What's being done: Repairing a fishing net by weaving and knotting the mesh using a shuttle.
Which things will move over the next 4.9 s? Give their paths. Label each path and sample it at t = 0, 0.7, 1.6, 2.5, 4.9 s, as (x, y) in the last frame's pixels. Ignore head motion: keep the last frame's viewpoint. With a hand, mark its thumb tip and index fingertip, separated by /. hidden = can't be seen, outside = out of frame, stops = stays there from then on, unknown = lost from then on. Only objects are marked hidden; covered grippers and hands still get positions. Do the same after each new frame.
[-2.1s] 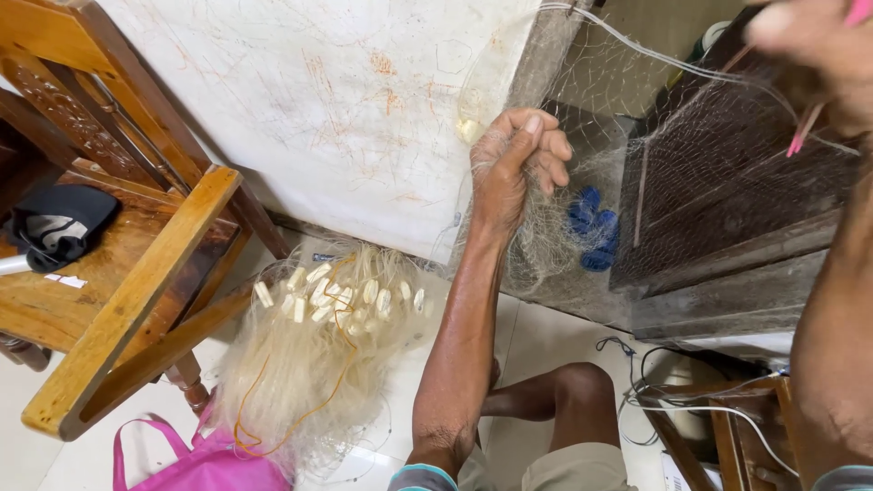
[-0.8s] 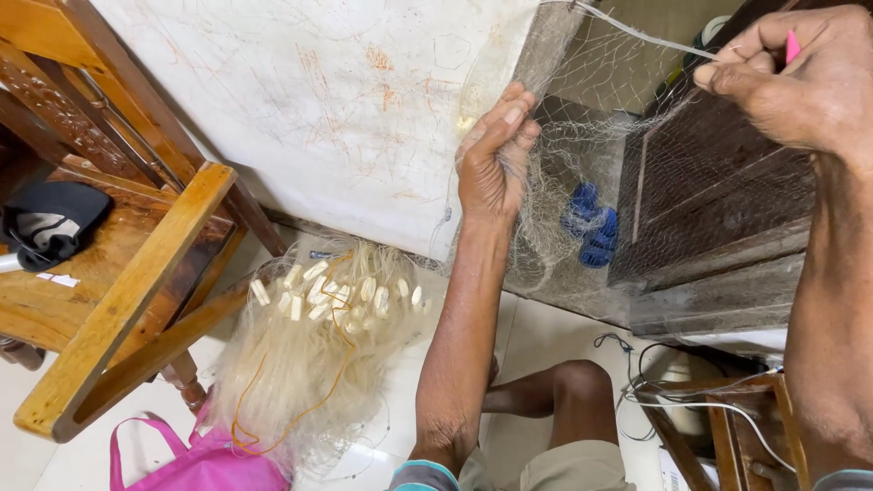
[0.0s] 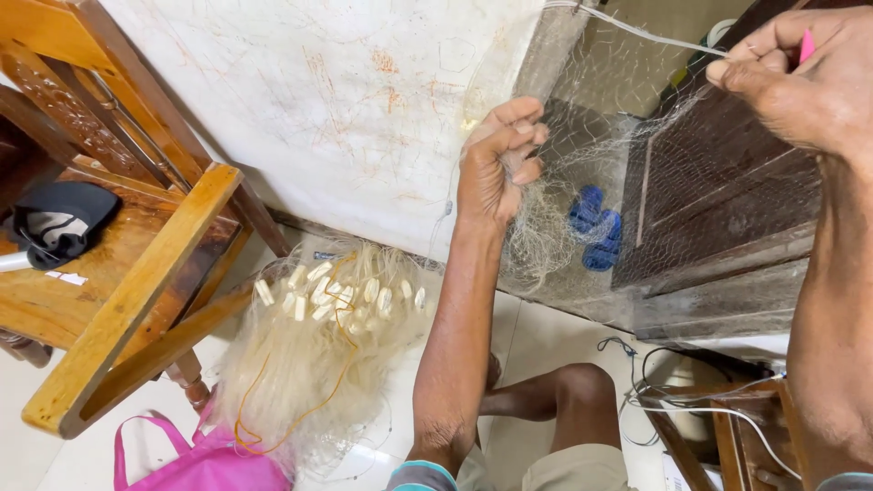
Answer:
pink netting shuttle: (806, 48) hidden (630, 168) (682, 143) (519, 268)
left hand: (525, 133)/(529, 101) (510, 110)/(519, 97) (535, 112)/(555, 117) (539, 116)/(550, 115) (555, 154)/(558, 123)
right hand: (722, 67)/(736, 67) (803, 98)/(828, 114) (568, 180)/(588, 189) (634, 119)/(633, 136) (497, 257)/(494, 263)

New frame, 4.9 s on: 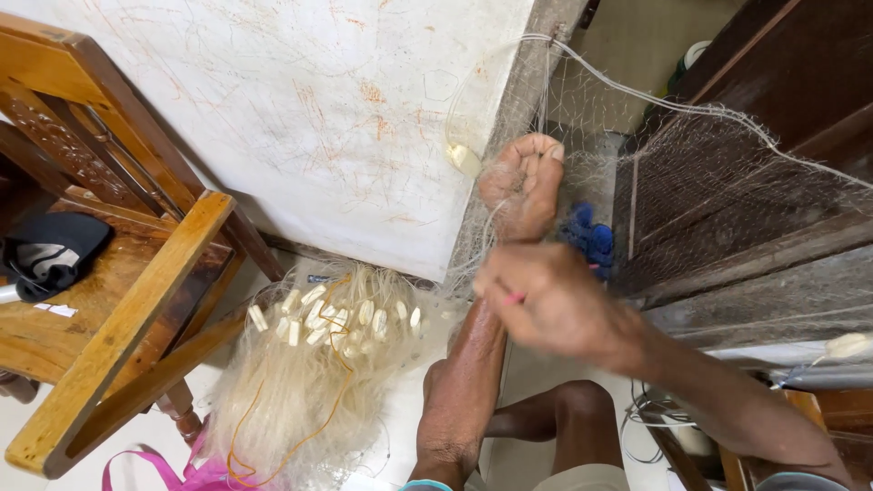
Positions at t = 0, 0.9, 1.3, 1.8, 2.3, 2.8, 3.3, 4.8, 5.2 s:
pink netting shuttle: (517, 296) (638, 183) (634, 166) (615, 168) (625, 163) (600, 165) (578, 165) hidden (660, 132)
clear mesh fishing net with white cord: (597, 177) (569, 195) (565, 194) (560, 204) (563, 205) (562, 215) (562, 222) (575, 184) (568, 184)
left hand: (548, 184)/(550, 155) (524, 150)/(527, 143) (524, 149)/(527, 143) (527, 151)/(527, 152) (531, 152)/(534, 151) (532, 154)/(536, 150) (535, 162)/(544, 155) (534, 152)/(537, 144) (530, 158)/(532, 147)
right hand: (494, 285)/(492, 291) (582, 170)/(580, 168) (579, 162)/(565, 154) (568, 168)/(572, 167) (579, 160)/(577, 157) (569, 163)/(567, 156) (554, 160)/(556, 142) unknown

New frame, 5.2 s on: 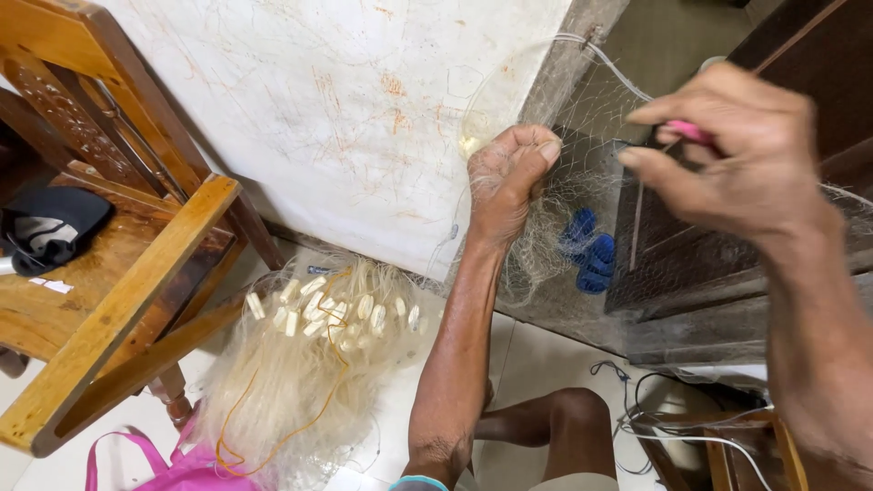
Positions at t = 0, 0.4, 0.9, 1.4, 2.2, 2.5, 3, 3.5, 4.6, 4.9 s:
pink netting shuttle: (686, 131) (641, 139) (650, 133) (666, 114) (681, 108) (684, 111) (687, 113) stops
left hand: (552, 152)/(554, 141) (552, 153)/(553, 140) (557, 153)/(559, 142) (559, 157)/(562, 145) (563, 165)/(564, 151) (565, 170)/(562, 157) (565, 176)/(563, 160) (566, 170)/(564, 163) (554, 161)/(557, 151) (559, 161)/(560, 152)
right hand: (632, 148)/(644, 111) (591, 139)/(594, 139) (604, 137)/(606, 137) (613, 118)/(625, 125) (623, 108)/(635, 108) (624, 112)/(640, 114) (631, 115)/(650, 123) (632, 122)/(645, 125) (630, 123)/(639, 122) (630, 123)/(648, 129)

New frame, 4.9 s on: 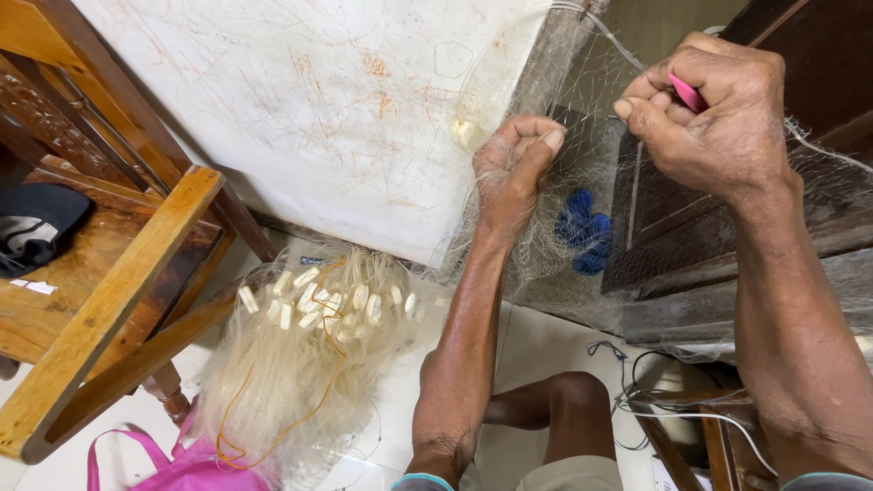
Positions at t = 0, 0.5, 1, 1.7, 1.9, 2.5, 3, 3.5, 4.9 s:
pink netting shuttle: (686, 93) (692, 90) (690, 90) (696, 84) (696, 84) (694, 84) (707, 83) (709, 89) (733, 237)
right hand: (629, 100)/(647, 105) (634, 97)/(652, 101) (629, 95)/(646, 100) (638, 86)/(647, 94) (640, 83)/(648, 93) (649, 77)/(660, 97) (646, 92)/(661, 96) (650, 94)/(663, 101) (646, 222)/(654, 220)

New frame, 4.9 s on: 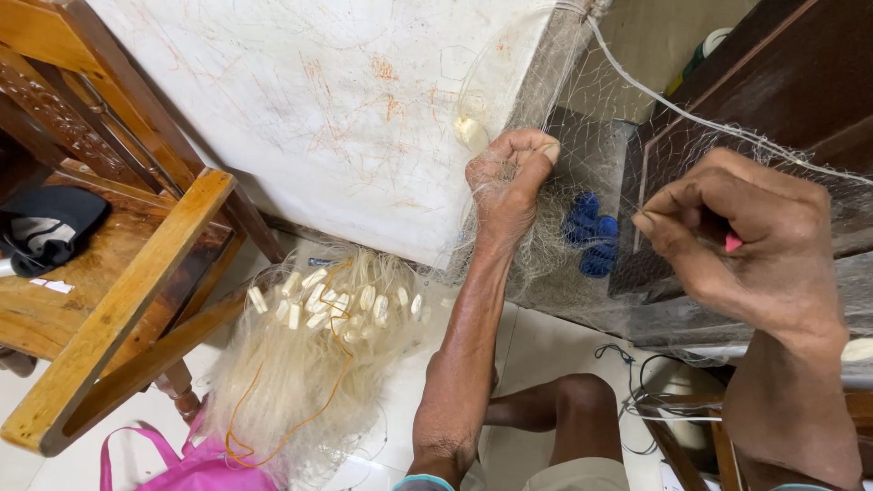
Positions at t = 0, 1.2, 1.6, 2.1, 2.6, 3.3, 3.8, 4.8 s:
pink netting shuttle: (733, 241) (636, 165) (637, 178) (630, 174) (626, 174) (598, 149) (612, 145) (654, 123)
clear mesh fishing net with white cord: (593, 169) (586, 171) (575, 179) (575, 179) (578, 183) (579, 198) (580, 218) (588, 180)
left hand: (552, 155)/(551, 146) (527, 137)/(554, 125) (525, 136)/(559, 123) (520, 134)/(564, 123) (526, 134)/(572, 122) (548, 134)/(583, 131) (565, 134)/(589, 130) (558, 147)/(578, 131)
right hand: (647, 227)/(654, 224) (625, 181)/(601, 135) (590, 149)/(592, 147) (593, 150)/(587, 147) (596, 151)/(592, 148) (605, 141)/(607, 135) (587, 118)/(593, 109) (701, 100)/(715, 95)

